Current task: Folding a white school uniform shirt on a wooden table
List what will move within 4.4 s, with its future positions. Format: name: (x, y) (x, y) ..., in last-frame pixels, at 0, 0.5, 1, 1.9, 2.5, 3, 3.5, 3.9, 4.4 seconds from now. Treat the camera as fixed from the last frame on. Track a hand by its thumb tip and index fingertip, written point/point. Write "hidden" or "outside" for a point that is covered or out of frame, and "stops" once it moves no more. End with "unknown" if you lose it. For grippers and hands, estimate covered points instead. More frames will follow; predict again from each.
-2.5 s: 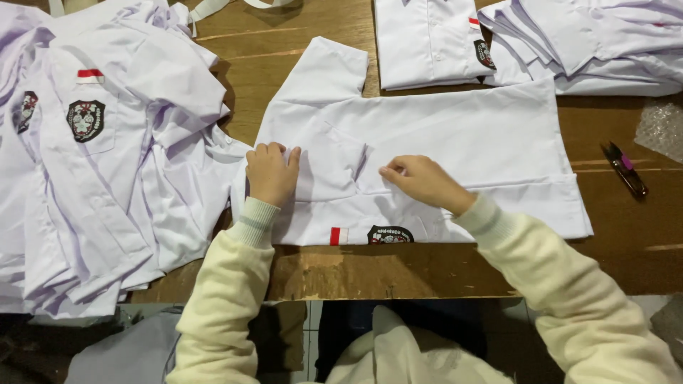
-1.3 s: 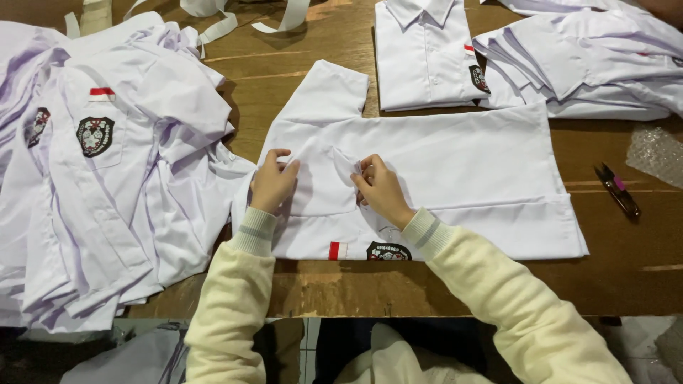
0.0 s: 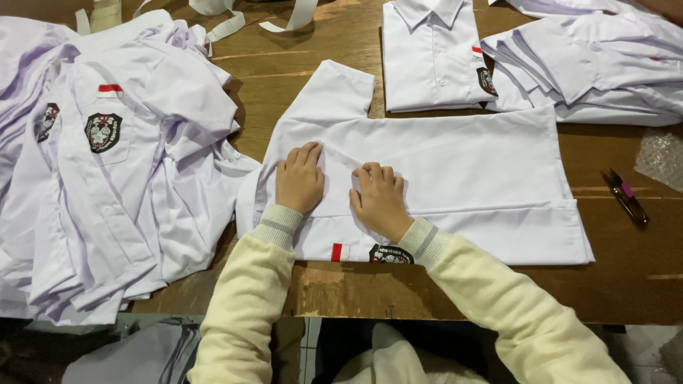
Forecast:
left hand: (317, 169)/(320, 147) (311, 155)/(307, 134) (299, 174)/(291, 158) (298, 163)/(296, 157) (281, 201)/(278, 190) (277, 198)/(268, 191) (282, 181)/(270, 168) (282, 184)/(272, 170) (282, 184)/(278, 175)
right hand: (351, 193)/(355, 176) (350, 191)/(367, 154) (353, 194)/(364, 186) (354, 185)/(356, 168) (332, 235)/(316, 231) (329, 265)/(322, 246) (340, 195)/(346, 191) (345, 210)/(347, 207) (354, 218)/(346, 205)

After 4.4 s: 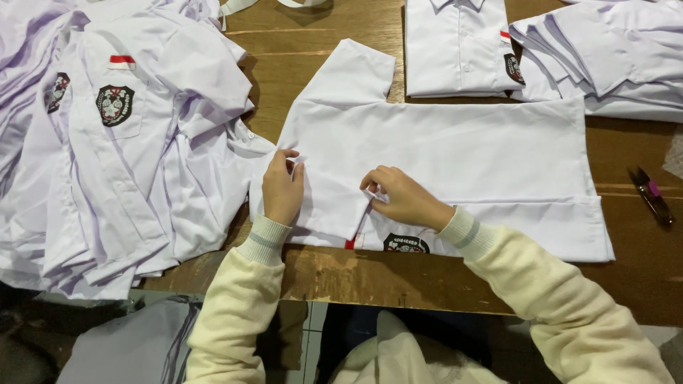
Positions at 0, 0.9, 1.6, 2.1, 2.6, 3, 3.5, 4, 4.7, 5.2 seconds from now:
left hand: (299, 165)/(295, 156) (299, 166)/(295, 160) (330, 206)/(325, 176) (312, 182)/(314, 157) (332, 178)/(324, 174) (331, 178)/(319, 175) (410, 267)/(415, 238) (402, 263)/(412, 238) (392, 230)/(395, 199) (388, 227)/(394, 196)
right hand: (372, 203)/(365, 190) (373, 199)/(370, 193) (346, 245)/(333, 207) (434, 184)/(427, 171) (511, 202)/(517, 195) (514, 200)/(527, 198) (517, 200)/(527, 197) (510, 202)/(524, 179) (469, 257)/(462, 213) (546, 240)/(556, 200)

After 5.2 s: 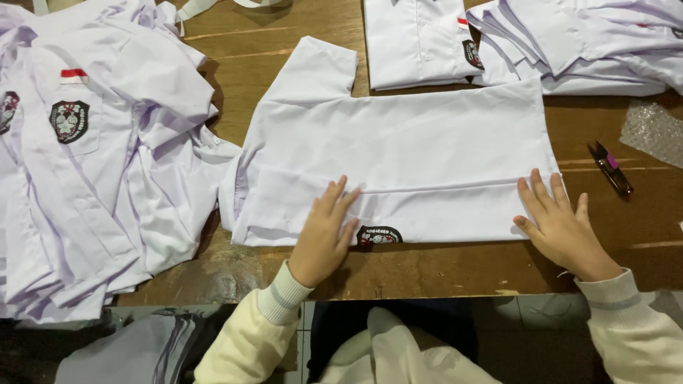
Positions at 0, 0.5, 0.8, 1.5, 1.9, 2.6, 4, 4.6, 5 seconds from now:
left hand: (356, 220)/(359, 188) (290, 195)/(284, 174) (290, 197)/(283, 171) (237, 147)/(232, 136) (250, 137)/(243, 144) (251, 105)/(245, 109) (268, 104)/(256, 104) (270, 98)/(258, 103) (265, 93)/(259, 102)
right hand: (513, 219)/(521, 180) (376, 251)/(370, 197) (328, 248)/(311, 206) (441, 127)/(442, 106) (485, 132)/(494, 113) (519, 96)/(540, 86) (525, 84)/(533, 92) (528, 84)/(537, 91) (523, 86)/(533, 87)

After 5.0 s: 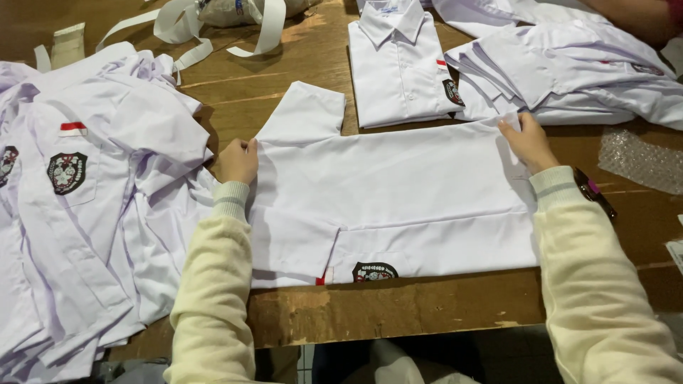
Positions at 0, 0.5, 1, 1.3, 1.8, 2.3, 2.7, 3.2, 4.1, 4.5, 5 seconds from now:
white school uniform shirt: (387, 204) (387, 203) (387, 204) (385, 203) (386, 201) (389, 203) (391, 209) (389, 214) stops
left hand: (254, 140)/(249, 148) (259, 142)/(249, 142) (255, 164)/(249, 164) (253, 159)/(248, 158) (249, 153)/(247, 158) (251, 162)/(251, 158) (253, 180)/(250, 175) (244, 191)/(240, 188) (248, 216)/(246, 210) (241, 195)/(241, 176) (244, 188)/(248, 179)
right hand: (499, 123)/(508, 122) (498, 127)/(507, 121) (506, 148)/(508, 136) (506, 143)/(507, 132) (512, 136)/(512, 132) (513, 148)/(517, 143) (534, 166)/(518, 158) (521, 168)/(521, 162) (525, 188)/(521, 178) (534, 152)/(529, 147) (508, 152)/(508, 155)

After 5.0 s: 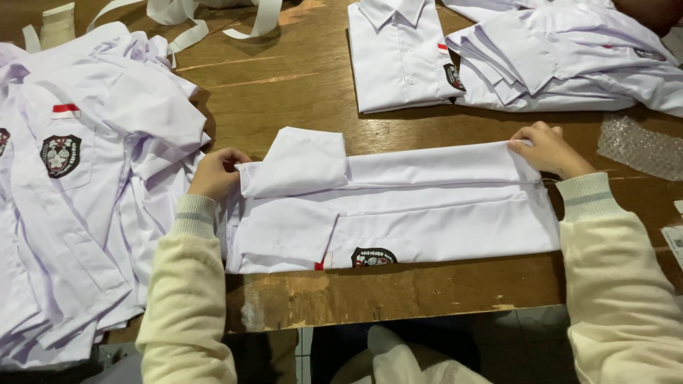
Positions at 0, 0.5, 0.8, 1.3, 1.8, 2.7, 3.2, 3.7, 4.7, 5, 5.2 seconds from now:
left hand: (244, 175)/(249, 165) (233, 170)/(237, 168) (240, 152)/(239, 160) (249, 153)/(236, 144) (374, 207)/(372, 176) (335, 160)/(336, 136) (291, 155)/(275, 147) (283, 153)/(275, 144) (306, 191)/(305, 177) (361, 202)/(352, 187) (346, 202)/(345, 191)
right hand: (511, 141)/(511, 145) (511, 147)/(515, 148) (519, 136)/(518, 151) (500, 136)/(524, 111) (397, 195)/(394, 168) (476, 164)/(499, 144) (477, 166)/(499, 145) (476, 165)/(498, 145) (475, 169)/(491, 140) (469, 190)/(463, 171) (477, 184)/(469, 176)

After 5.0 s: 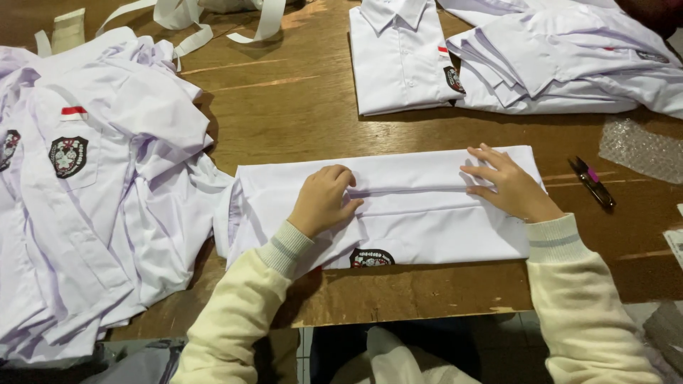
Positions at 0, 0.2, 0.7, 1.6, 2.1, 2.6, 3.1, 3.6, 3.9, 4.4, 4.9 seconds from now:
left hand: (360, 201)/(351, 186) (346, 202)/(345, 190) (336, 177)/(334, 177) (290, 166)/(270, 157) (234, 160)/(231, 175) (234, 169)/(238, 163) (243, 164)/(238, 163) (226, 156)/(222, 154) (313, 156)/(319, 147) (340, 186)/(332, 158) (339, 183)/(330, 154)
right hand: (468, 190)/(463, 171) (476, 184)/(468, 176) (471, 183)/(467, 161) (478, 177)/(482, 155) (490, 159)/(501, 137) (486, 163)/(500, 140) (484, 162)/(499, 139) (484, 156)/(509, 129) (397, 167)/(411, 133) (393, 185)/(393, 158) (485, 166)/(505, 141)

